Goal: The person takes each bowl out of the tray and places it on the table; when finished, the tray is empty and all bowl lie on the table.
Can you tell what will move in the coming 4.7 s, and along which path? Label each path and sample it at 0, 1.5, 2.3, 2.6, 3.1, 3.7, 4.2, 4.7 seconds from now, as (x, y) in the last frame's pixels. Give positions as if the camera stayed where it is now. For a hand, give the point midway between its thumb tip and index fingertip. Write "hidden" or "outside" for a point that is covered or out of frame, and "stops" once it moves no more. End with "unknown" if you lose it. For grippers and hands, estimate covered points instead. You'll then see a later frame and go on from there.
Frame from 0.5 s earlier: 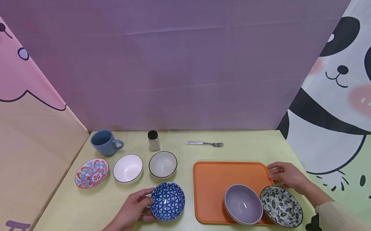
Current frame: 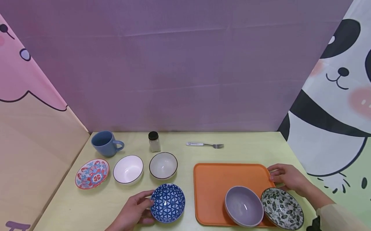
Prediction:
left hand: (163, 193) (184, 176) (225, 189) (231, 194) (237, 198) stops

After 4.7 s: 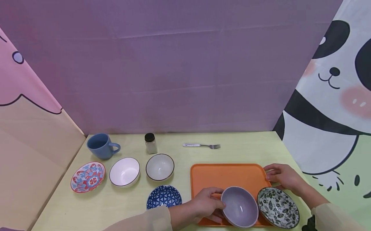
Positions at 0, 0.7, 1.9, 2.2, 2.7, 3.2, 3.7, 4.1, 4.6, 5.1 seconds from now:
purple bowl: (239, 207) (231, 205) (186, 186) (170, 183) (147, 191) (132, 199) (123, 207) (122, 211) stops
left hand: (232, 196) (224, 193) (180, 176) (164, 175) (143, 182) (127, 191) (121, 200) (121, 205) stops

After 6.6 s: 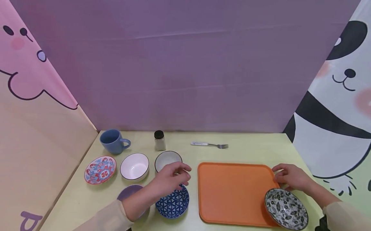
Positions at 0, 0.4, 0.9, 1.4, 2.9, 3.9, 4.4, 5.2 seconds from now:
black and white floral bowl: (286, 209) (286, 209) (286, 209) (286, 209) (286, 209) (278, 209) (266, 202) (244, 186)
left hand: (198, 171) (227, 174) (251, 178) (262, 190) (275, 201) (268, 195) (257, 188) (235, 173)

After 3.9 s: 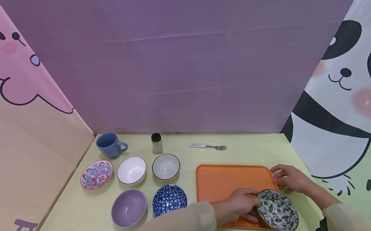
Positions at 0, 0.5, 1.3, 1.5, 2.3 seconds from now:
black and white floral bowl: (277, 210) (265, 203) (242, 188) (232, 182) (186, 169)
left hand: (267, 197) (255, 189) (233, 175) (224, 170) (181, 160)

